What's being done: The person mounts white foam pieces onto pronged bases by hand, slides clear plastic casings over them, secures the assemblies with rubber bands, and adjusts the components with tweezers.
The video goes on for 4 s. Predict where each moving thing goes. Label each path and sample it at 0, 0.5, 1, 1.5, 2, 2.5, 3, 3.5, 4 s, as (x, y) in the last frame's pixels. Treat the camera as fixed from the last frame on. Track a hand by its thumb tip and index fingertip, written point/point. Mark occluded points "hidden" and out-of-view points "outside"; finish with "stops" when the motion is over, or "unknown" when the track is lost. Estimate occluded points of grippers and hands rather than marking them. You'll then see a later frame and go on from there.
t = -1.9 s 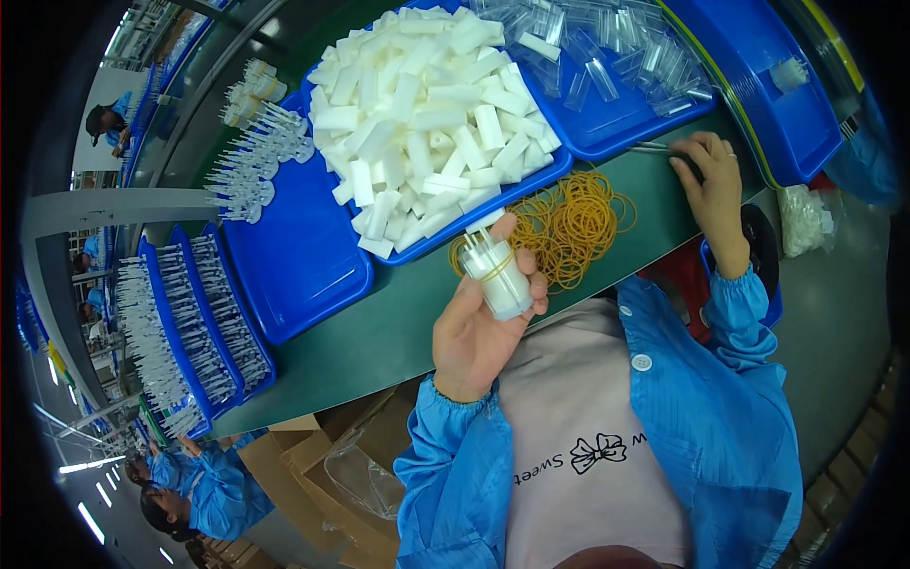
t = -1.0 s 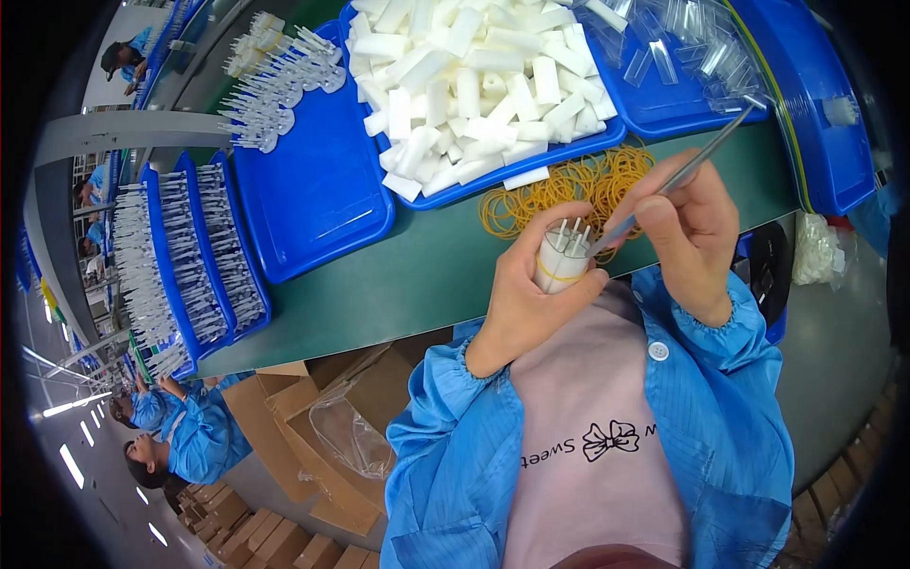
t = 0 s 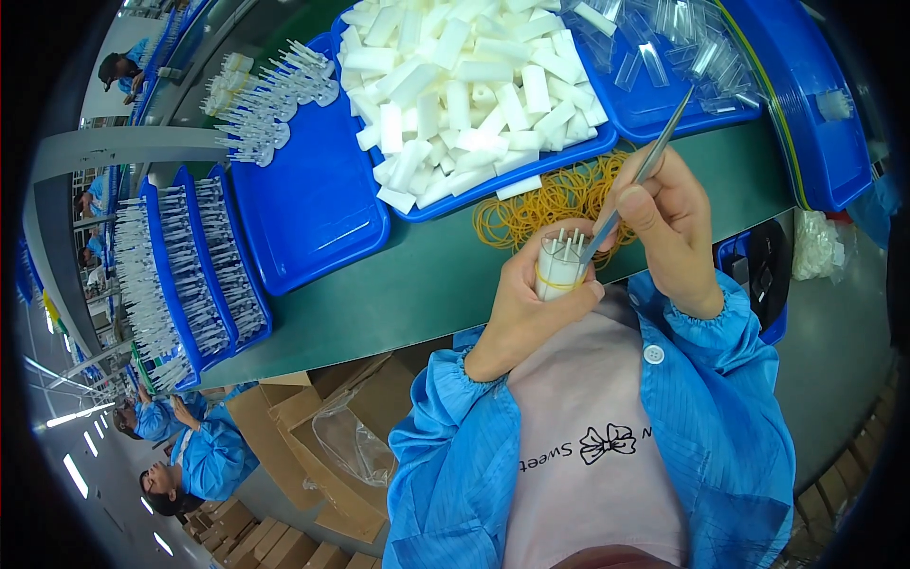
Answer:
rubber-banded foam and casing assembly: (560, 267) (563, 268) (560, 265) (556, 267) (561, 267) (573, 249) (575, 247) (575, 245) (565, 242)
metal tweezers: (637, 178) (623, 177) (633, 166) (629, 191) (617, 166) (656, 170) (658, 181) (640, 177) (639, 164)
left hand: (600, 295)/(592, 234) (601, 293)/(590, 231) (599, 290)/(587, 228) (591, 293)/(580, 230) (599, 291)/(581, 206) (594, 280)/(553, 179) (587, 270)/(560, 193) (575, 261)/(552, 189) (567, 257)/(553, 187)
right hand: (625, 192)/(618, 185) (605, 201)/(601, 195) (620, 179)/(612, 178) (586, 228)/(595, 216) (597, 199)/(593, 194) (638, 191)/(630, 180) (617, 204)/(619, 193) (618, 185)/(616, 185) (620, 178)/(617, 173)

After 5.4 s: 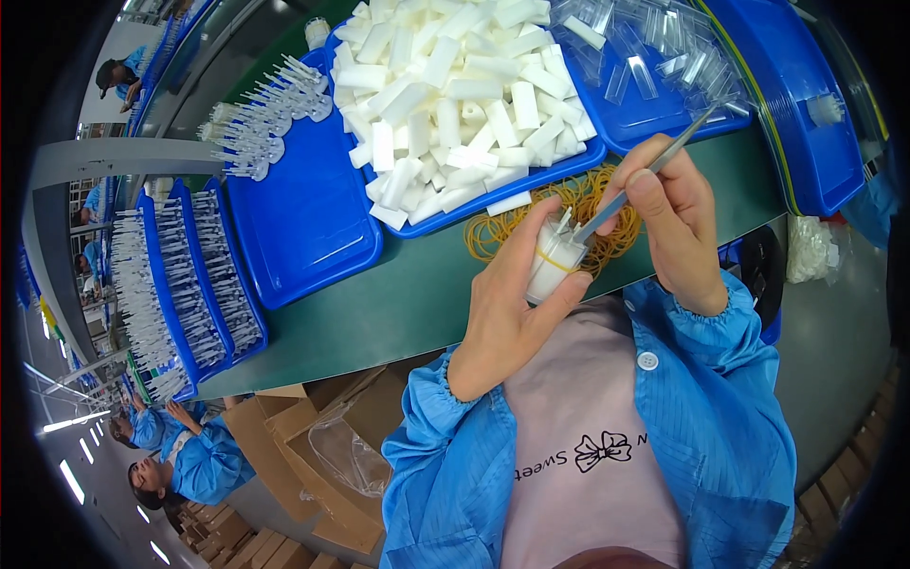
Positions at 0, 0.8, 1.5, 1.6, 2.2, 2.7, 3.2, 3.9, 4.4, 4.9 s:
rubber-banded foam and casing assembly: (556, 260) (556, 265) (551, 260) (549, 261) (547, 262) (542, 252) (540, 261) (810, 171) (843, 112) (842, 113)
rubber-banded foam and casing assembly: (825, 110) (825, 110) (825, 110) (825, 110) (825, 110) (825, 110) (825, 110) (825, 110) (825, 110) (833, 145)
metal tweezers: (644, 175) (639, 182) (631, 172) (623, 172) (643, 173) (652, 199) (701, 187) (721, 193) stops
left hand: (582, 283)/(550, 203) (578, 286)/(557, 209) (577, 280)/(549, 205) (576, 282)/(546, 207) (573, 282)/(542, 208) (566, 273)/(537, 203) (500, 232)/(558, 210) (513, 287)/(489, 211) (496, 272)/(496, 238) (478, 254)/(479, 222)
right hand: (640, 179)/(618, 183) (627, 193)/(610, 188) (619, 177)/(606, 177) (609, 184)/(597, 183) (623, 189)/(607, 181) (605, 213)/(597, 206) (725, 190)/(712, 163) (773, 184)/(799, 143) unknown

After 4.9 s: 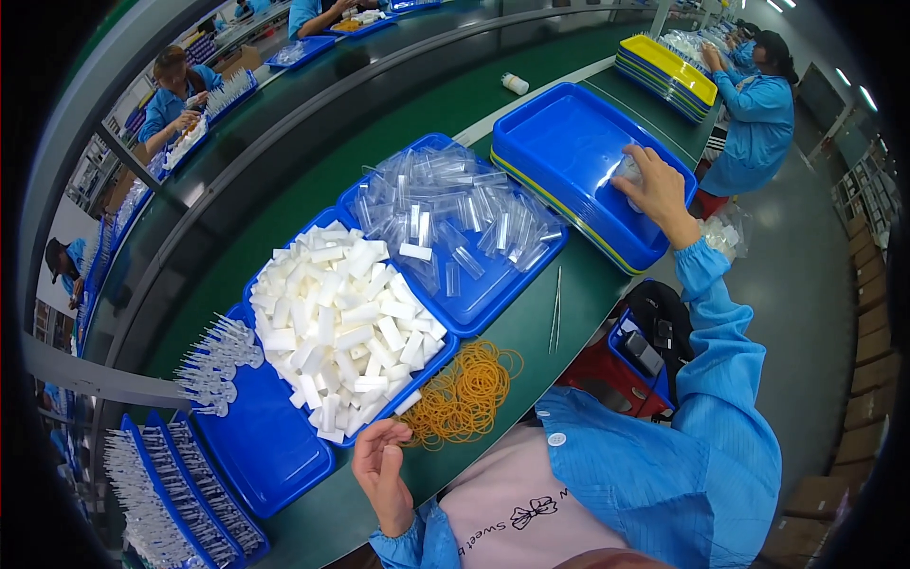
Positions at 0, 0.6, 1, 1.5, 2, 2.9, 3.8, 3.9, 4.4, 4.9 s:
rubber-banded foam and casing assembly: (626, 171) (224, 194) (197, 378) stops
rubber-banded foam and casing assembly: (638, 196) (332, 153) (236, 291) stops
white pronged base: hidden hidden hidden hidden hidden (239, 361) (314, 480) (326, 476) (390, 485) (427, 465)
white foam piece: (408, 403) (408, 403) (408, 403) (408, 403) (408, 403) (408, 403) (428, 373) (432, 367) (447, 345) (432, 351)
left hand: (396, 444)/(390, 423) (348, 473)/(336, 456) (311, 474)/(306, 464) (348, 502)/(337, 486) (366, 511)/(341, 486) (258, 357)/(248, 353) (300, 502)/(296, 481) (317, 497)/(314, 471) (404, 497)/(387, 488) (433, 483)/(416, 469)
right hand: (616, 184)/(625, 149) (306, 149)/(324, 131) (287, 182)/(290, 163) (391, 521)/(327, 518) outside (408, 459)/(354, 464) (422, 396)/(396, 403) (432, 392)/(412, 397) (449, 364)/(434, 352) (431, 348)/(417, 337)

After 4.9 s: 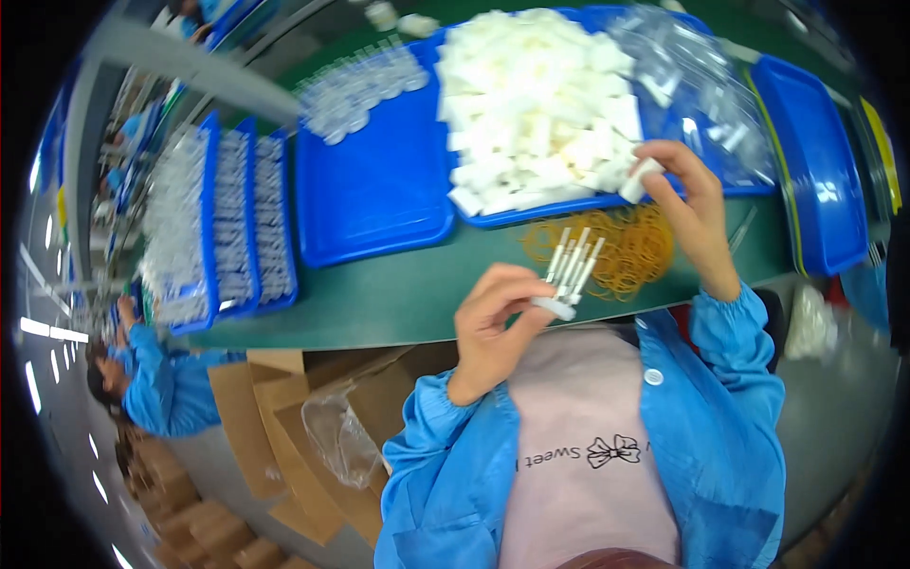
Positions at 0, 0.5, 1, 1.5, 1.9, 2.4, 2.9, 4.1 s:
white pronged base: (562, 290) (581, 294) (571, 302) (541, 279) (542, 282) (589, 268) (589, 274) (595, 286)
white foam piece: (641, 179) (628, 212) (616, 271) (558, 263) (562, 267) (614, 262) (616, 266) (624, 275)
white foam piece: hidden hidden hidden hidden (636, 147) (623, 185) (631, 204) (609, 262)
left hand: (550, 316)/(550, 288) (570, 316)/(569, 291) (566, 321)/(568, 299) (534, 299)/(525, 275) (532, 300)/(530, 282) (581, 296)/(592, 276) (573, 308)/(597, 287) (577, 296)/(584, 270)
right hand: (646, 175)/(638, 155) (634, 195)/(620, 186) (628, 250)/(626, 252) (599, 142)/(598, 101) (643, 140)/(624, 114) (635, 166)/(609, 147) (644, 181)/(629, 171) (624, 245)/(616, 241)

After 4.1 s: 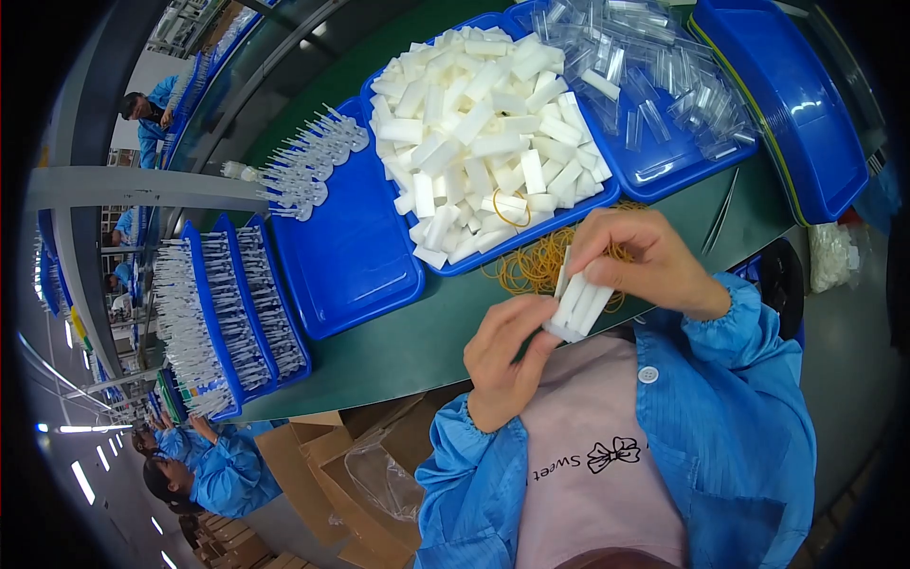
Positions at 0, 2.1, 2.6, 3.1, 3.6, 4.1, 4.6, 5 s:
white pronged base: (566, 320) (485, 314) (485, 316) (493, 322) (526, 342) (568, 353) stops
white foam piece: (591, 306) (505, 296) (506, 297) (513, 303) (548, 324) (591, 338) stops
white foam piece: (573, 296) (489, 292) (490, 293) (499, 297) (536, 321) (576, 332) (574, 328) (571, 326)
white foam piece: (600, 85) (600, 85) (600, 85) (600, 85) (610, 88) (586, 239) (547, 316) (555, 287)
left hand: (555, 328)/(551, 306) (476, 335)/(453, 318) (474, 337)/(451, 318) (484, 345)/(455, 322) (511, 358)/(492, 348) (550, 373)/(553, 373) (549, 379)/(553, 381) (549, 378)/(551, 383)
right hand: (586, 274)/(577, 271) (642, 216)/(626, 201) (647, 218)/(628, 204) (653, 187)/(639, 171) (607, 89)/(610, 73) (621, 209)/(596, 196) (593, 281)/(567, 265) (598, 249)/(579, 229)

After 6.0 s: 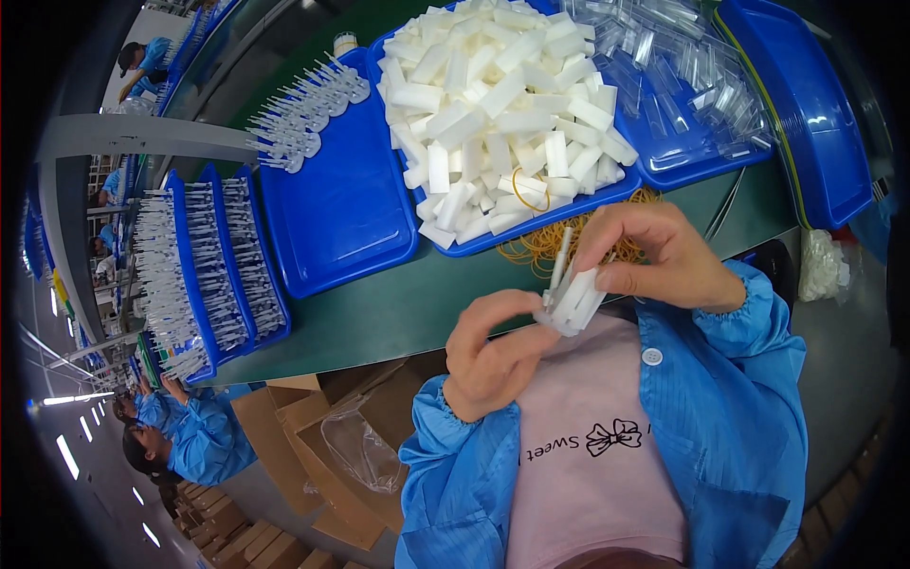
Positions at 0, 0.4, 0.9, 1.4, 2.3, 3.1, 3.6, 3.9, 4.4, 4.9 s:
white pronged base: (557, 313) (564, 313) (563, 313) (563, 320) (563, 328) (564, 352) (521, 307) (510, 301) (542, 310) (561, 308)
white foam piece: (586, 306) (593, 305) (590, 303) (589, 307) (588, 316) (589, 340) (546, 289) (534, 283) (567, 291) (589, 292)
white foam piece: (572, 297) (578, 295) (575, 294) (574, 301) (574, 310) (576, 331) (532, 282) (521, 274) (554, 281) (573, 283)
white foam piece: hidden hidden hidden hidden hidden hidden hidden hidden (620, 139) (605, 221)
left hand: (548, 327)/(544, 324) (443, 272)/(404, 246) (432, 271)/(423, 251) (443, 274)/(435, 253) (438, 263)/(431, 241) (566, 379)/(554, 342) (517, 327)/(507, 304) (498, 315)/(493, 293) (527, 332)/(536, 315) (547, 339)/(568, 327)
right hand: (600, 285)/(585, 261) (602, 278)/(586, 265) (597, 282)/(582, 266) (597, 287)/(583, 271) (595, 296)/(581, 280) (599, 322)/(582, 303) (635, 89)/(617, 61) (589, 47)/(570, 23) (628, 107)/(609, 108) (608, 198)/(603, 195)

